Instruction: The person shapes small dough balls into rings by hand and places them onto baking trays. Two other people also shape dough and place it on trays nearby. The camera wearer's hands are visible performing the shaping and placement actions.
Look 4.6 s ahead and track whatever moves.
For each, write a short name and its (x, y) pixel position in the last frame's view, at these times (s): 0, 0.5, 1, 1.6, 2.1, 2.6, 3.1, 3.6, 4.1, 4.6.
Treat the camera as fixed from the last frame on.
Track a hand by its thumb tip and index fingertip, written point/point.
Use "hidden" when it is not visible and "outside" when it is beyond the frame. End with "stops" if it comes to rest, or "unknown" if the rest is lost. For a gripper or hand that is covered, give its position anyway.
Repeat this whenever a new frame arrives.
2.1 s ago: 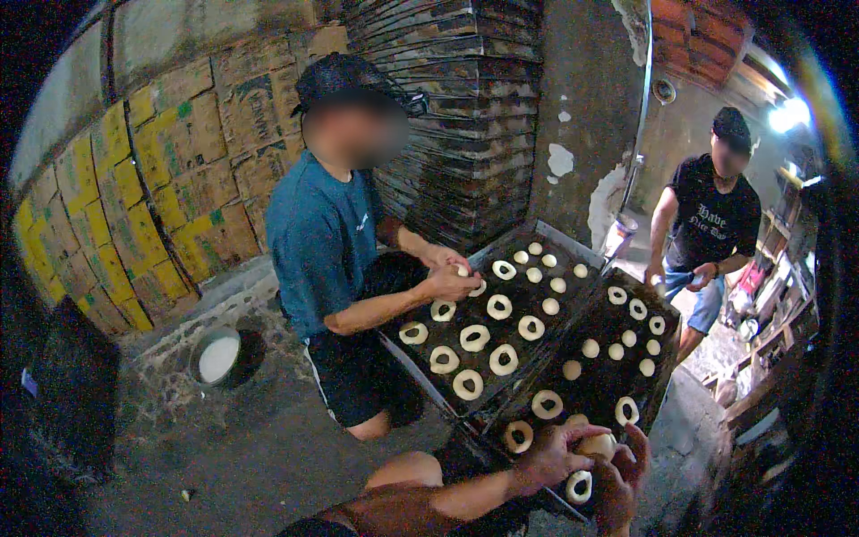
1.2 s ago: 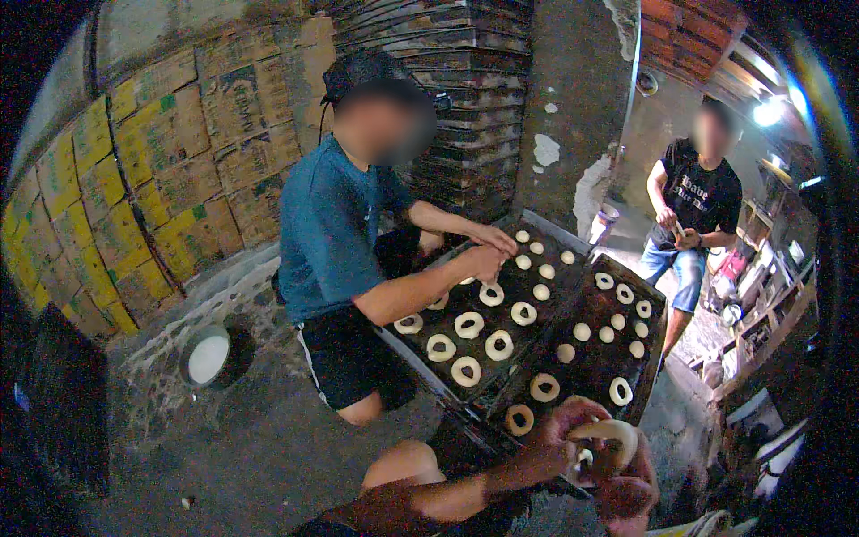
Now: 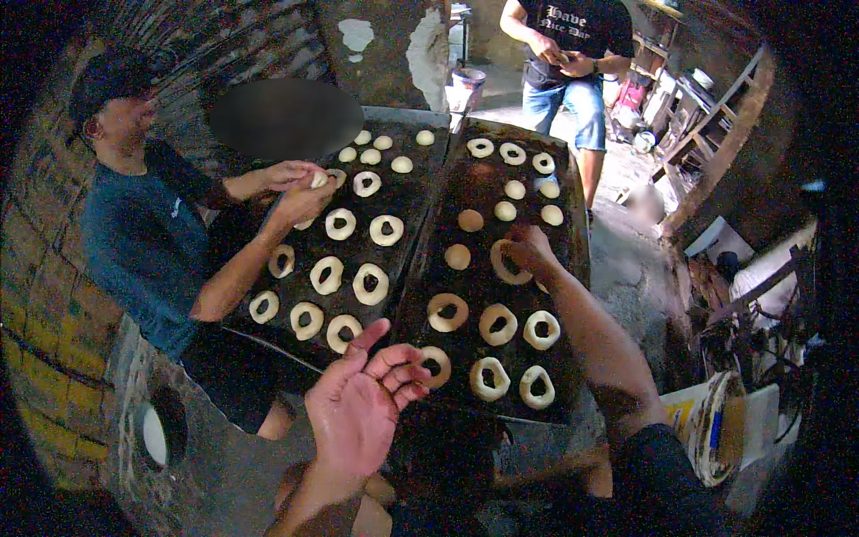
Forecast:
dough piece: (458, 256) (459, 260) (501, 382) (533, 411) (499, 488) (451, 415) (467, 247) (452, 259) stops
dough piece: (470, 220) (470, 220) (470, 220) (470, 220) (470, 220) (470, 220) (470, 220) (475, 221) (459, 316) (537, 420)
left hand: (356, 351)/(386, 328) (420, 356)/(442, 338) (507, 375)/(496, 338) (528, 398)/(511, 328) (496, 415)/(518, 359) (363, 394)/(410, 338) (357, 378)/(367, 349) (350, 370)/(371, 349) (435, 360)/(417, 331) (528, 421)/(525, 375)
right hand: (505, 251)/(509, 246) (463, 266)/(469, 254) (510, 368)/(524, 310) (546, 388)/(549, 366) (543, 439)/(552, 338) (507, 370)/(489, 350) (469, 247)/(477, 244) (477, 218)/(480, 207) (462, 318)/(470, 274) (531, 439)/(562, 385)

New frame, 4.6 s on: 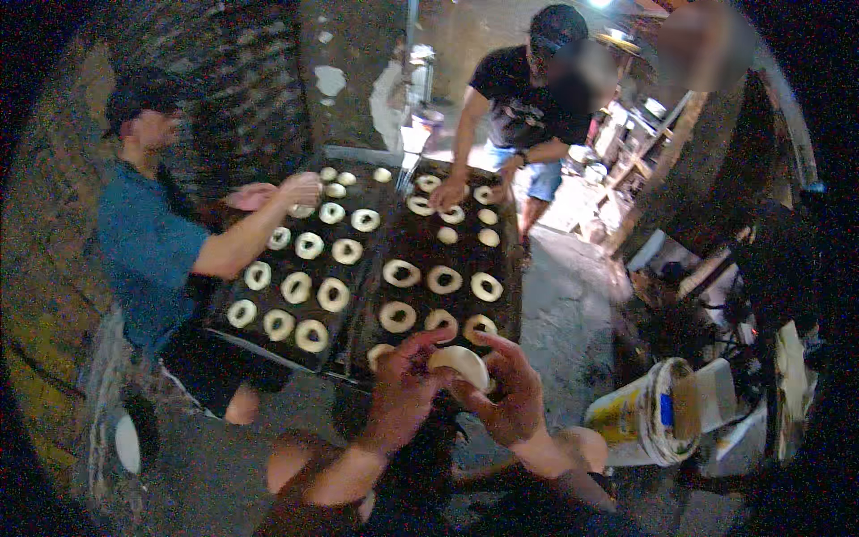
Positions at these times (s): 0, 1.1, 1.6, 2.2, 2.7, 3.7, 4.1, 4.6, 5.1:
dough piece: (458, 368) (392, 355) (428, 221) (407, 235) stops
dough piece: (447, 235) (447, 235) (446, 241) (444, 249) (418, 353) (407, 388) (353, 340) (456, 232) (434, 222)
left hand: (454, 375)/(448, 338) (343, 343)/(366, 320) (305, 362)/(334, 333) (314, 362)/(336, 337) (429, 366)/(426, 341) (413, 379)/(408, 330) (302, 333)/(352, 312) (317, 348)/(356, 340) (326, 336)/(358, 332)
right hand: (459, 389)/(476, 343) (444, 355)/(427, 328) (428, 223)/(433, 220) (445, 245)/(449, 235) (427, 369)/(444, 321) (448, 388)/(437, 330) (432, 337)/(419, 330) (466, 235)/(468, 236) (446, 253)/(443, 249)

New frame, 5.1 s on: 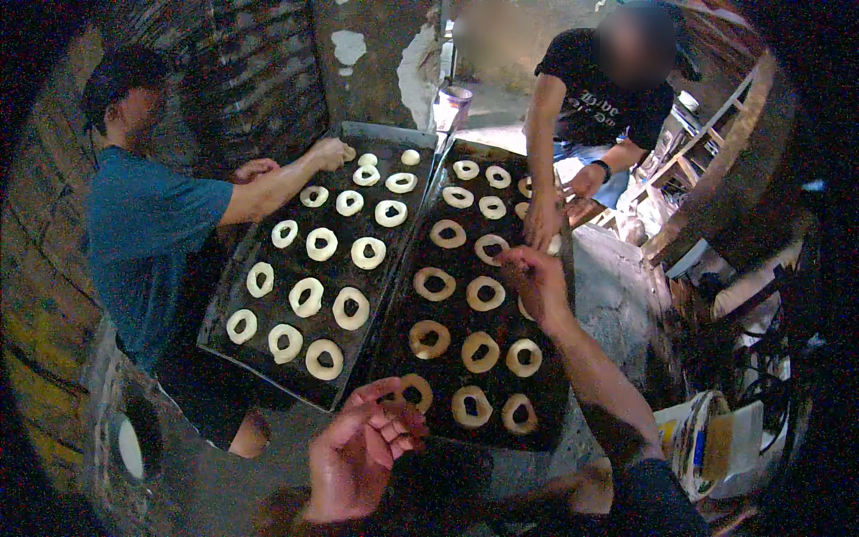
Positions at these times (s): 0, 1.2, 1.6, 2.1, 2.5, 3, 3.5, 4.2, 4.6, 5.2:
dough piece: hidden (524, 514) (498, 399) (480, 422) (510, 456) (540, 468) (541, 478) (517, 377) (514, 406) (514, 406)
dough piece: hidden (489, 348) (489, 348) (489, 348) (489, 348) (489, 348) (489, 348) (489, 348) (489, 348) (480, 376)
left hand: (357, 403)/(396, 384) (357, 349)/(373, 344) (459, 411)/(455, 399) (486, 449)/(491, 425) (499, 467)/(518, 421) (551, 470)/(557, 408) (515, 441)/(527, 413) (420, 352)/(428, 341) (434, 367)/(445, 363) (486, 394)/(469, 367)
right hand: (502, 269)/(499, 263) (583, 502)/(569, 499) (499, 398)/(507, 387) (477, 425)/(502, 389) (522, 482)/(570, 412) (549, 473)/(553, 447) (568, 465)/(565, 422) (509, 371)/(512, 364) (489, 372)/(493, 355) (480, 390)/(494, 348)

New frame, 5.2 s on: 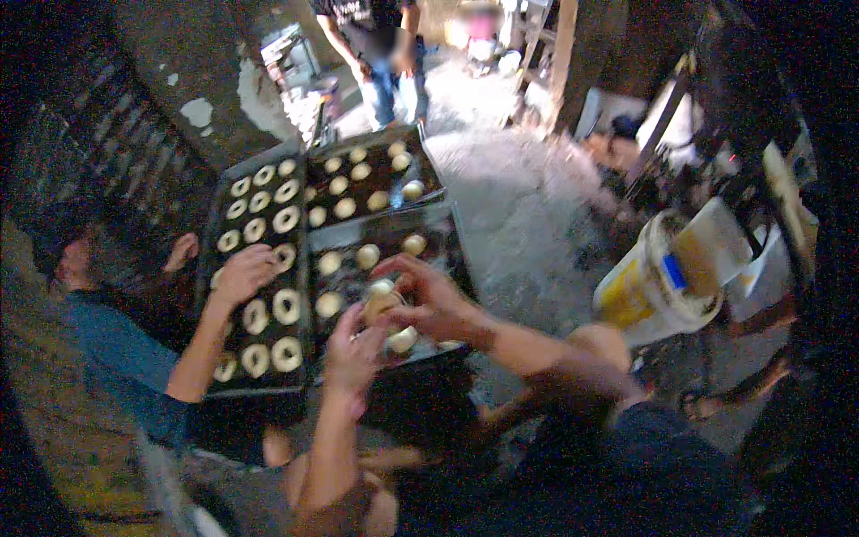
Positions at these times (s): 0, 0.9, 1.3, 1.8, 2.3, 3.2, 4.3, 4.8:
dough piece: (384, 309) (415, 341) (467, 345) (473, 321) (447, 329) (444, 275) stops
dough piece: (413, 246) (413, 246) (413, 246) (413, 246) (413, 246) (435, 234) (430, 333) (390, 346)
left hand: (386, 320)/(374, 306) (437, 345)/(392, 295) (427, 335)/(440, 303) (430, 304)/(445, 282) (357, 300)/(404, 283) (356, 292)/(369, 286) (441, 347)/(418, 309) (380, 361)/(371, 306)
right hand: (390, 320)/(382, 280) (345, 376)/(333, 342) (487, 327)/(461, 265) (506, 337)/(483, 295) (483, 282)/(468, 285) (447, 246)/(449, 237) (448, 337)/(441, 291) (435, 356)/(397, 295)

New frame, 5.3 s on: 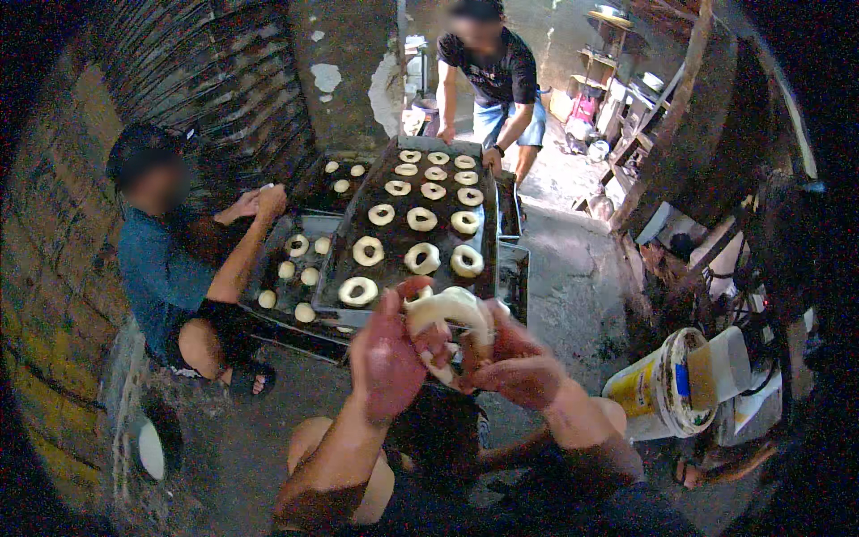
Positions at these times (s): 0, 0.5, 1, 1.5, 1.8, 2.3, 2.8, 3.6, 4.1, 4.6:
dough piece: (450, 329) (473, 345) (505, 274) (498, 279) stops
dough piece: hidden (443, 261) (443, 261) (440, 262) (431, 286) (488, 331) (472, 342) (429, 297) (459, 264) (454, 268)
left hand: (375, 289)/(422, 281) (396, 294)/(448, 302) (399, 327)/(412, 323) (421, 347)/(426, 340) (436, 330)/(424, 319) (483, 326)/(478, 300) (446, 334)/(449, 293) (347, 310)/(380, 294) (356, 324)/(378, 316) (385, 320)/(399, 314)
right hand: (484, 369)/(466, 315) (501, 351)/(491, 334) (501, 276)/(507, 271) (456, 272)/(455, 260) (437, 300)/(444, 281) (489, 348)/(507, 294) (522, 354)/(490, 316) (462, 270)/(454, 268) (461, 252)/(463, 255) (441, 307)/(451, 299)

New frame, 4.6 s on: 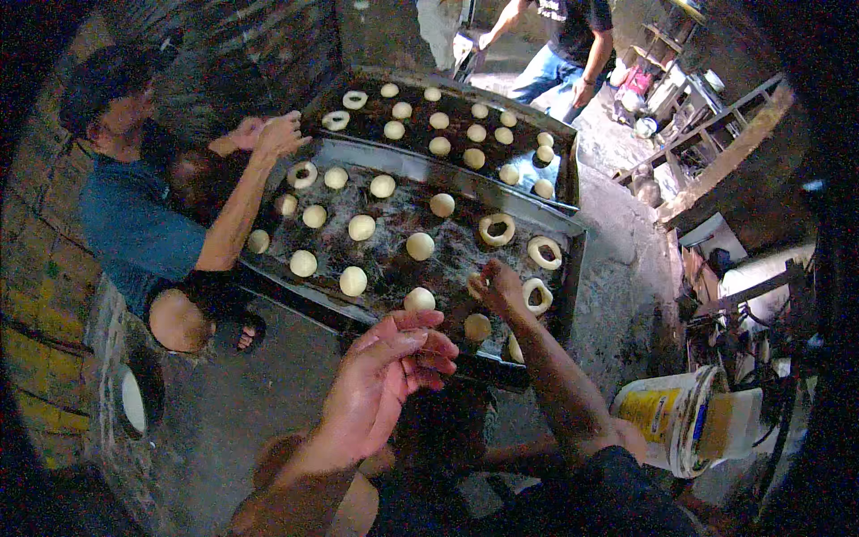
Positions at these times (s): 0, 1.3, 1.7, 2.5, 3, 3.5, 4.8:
dough piece: (479, 285) (563, 407) (520, 367) (490, 275) stops
dough piece: (476, 326) (476, 326) (476, 326) (476, 326) (478, 342) (537, 373) (492, 304)
left hand: (417, 331)/(436, 312) (522, 390)/(544, 344) (422, 300)/(475, 303) (408, 306)/(427, 295) (491, 352)/(476, 321) (542, 416)/(546, 357) (391, 313)/(403, 292)
right hand: (472, 275)/(486, 266) (582, 426)/(594, 309) (560, 372)/(544, 333) (495, 278)/(499, 258) (491, 337)/(505, 302) (558, 397)/(586, 355) (488, 303)/(495, 300)

